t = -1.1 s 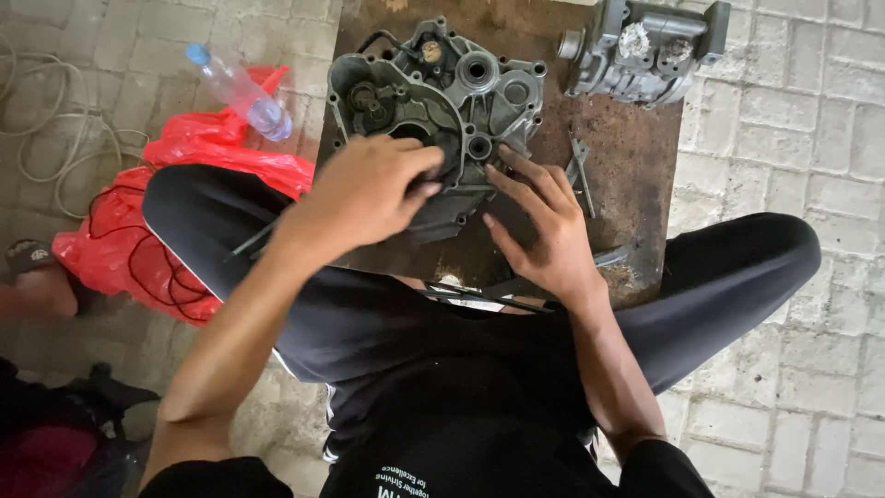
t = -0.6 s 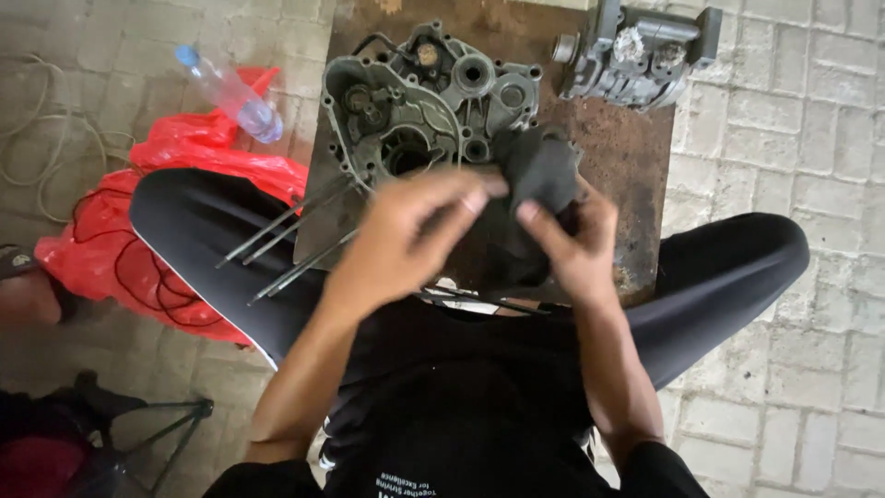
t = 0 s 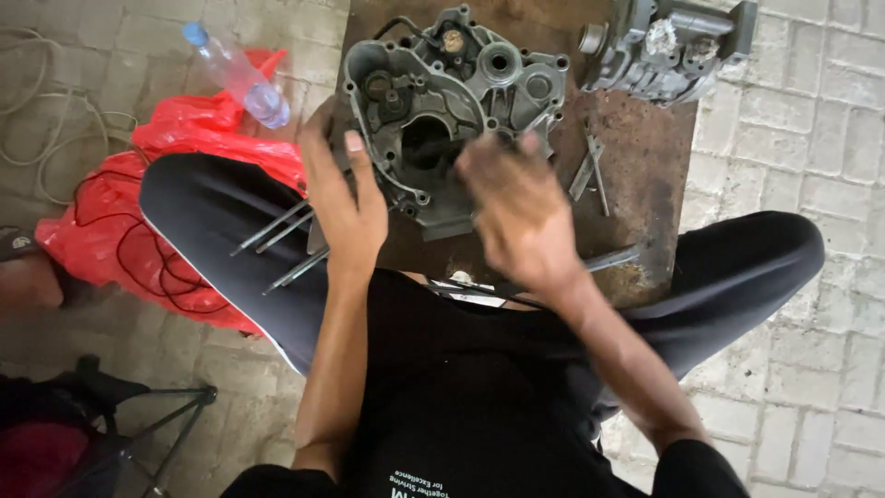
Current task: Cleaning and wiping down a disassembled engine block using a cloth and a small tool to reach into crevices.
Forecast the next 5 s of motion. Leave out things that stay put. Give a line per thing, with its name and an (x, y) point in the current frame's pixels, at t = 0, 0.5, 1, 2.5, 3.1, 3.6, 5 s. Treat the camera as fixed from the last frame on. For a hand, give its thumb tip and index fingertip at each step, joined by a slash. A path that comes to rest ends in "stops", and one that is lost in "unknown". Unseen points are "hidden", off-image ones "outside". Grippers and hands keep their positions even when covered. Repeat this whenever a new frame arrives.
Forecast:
dark cleaning cloth: (477, 173) (483, 187) (519, 207) (449, 227) (425, 213) (413, 210) (536, 217)
left hand: (354, 134)/(332, 103) (369, 137)/(351, 102) (361, 139)/(352, 106) (339, 151)/(340, 137) (385, 215)/(376, 213) (355, 171)/(359, 151) (407, 218)/(399, 184)
right hand: (471, 197)/(463, 154) (511, 186)/(503, 180) (500, 235)/(492, 215) (469, 230)/(479, 243) (426, 252)/(417, 203) (413, 249)/(412, 203) (574, 185)/(579, 189)

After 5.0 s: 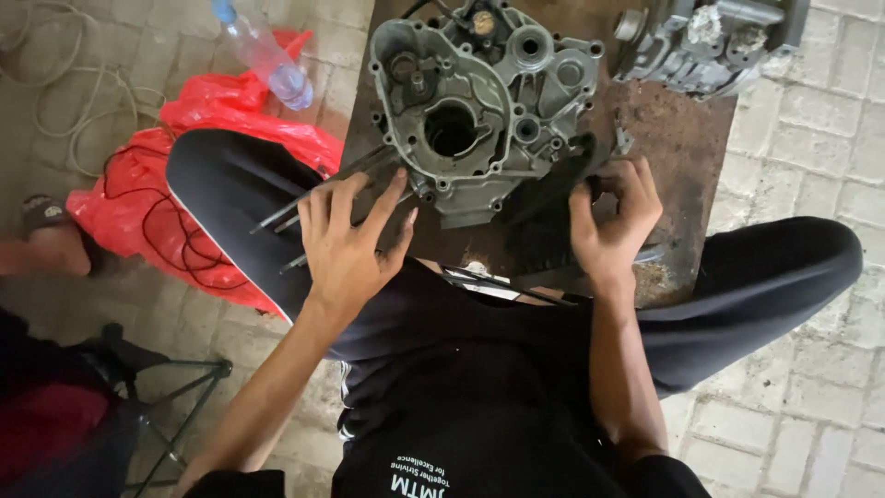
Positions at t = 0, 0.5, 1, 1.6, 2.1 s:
dark cleaning cloth: (546, 208) (565, 190) stops
thin metal rod tool: (623, 173) (623, 173) (754, 152) (440, 189) (434, 181)
left hand: (416, 203)/(410, 169) (382, 181)/(379, 151) (356, 163)/(340, 127) (364, 167)/(355, 132) (362, 169)/(371, 148)
right hand: (586, 178)/(592, 183) (637, 192)/(653, 189) (746, 146)/(758, 142) (426, 192)/(421, 179) (416, 168)/(420, 185)

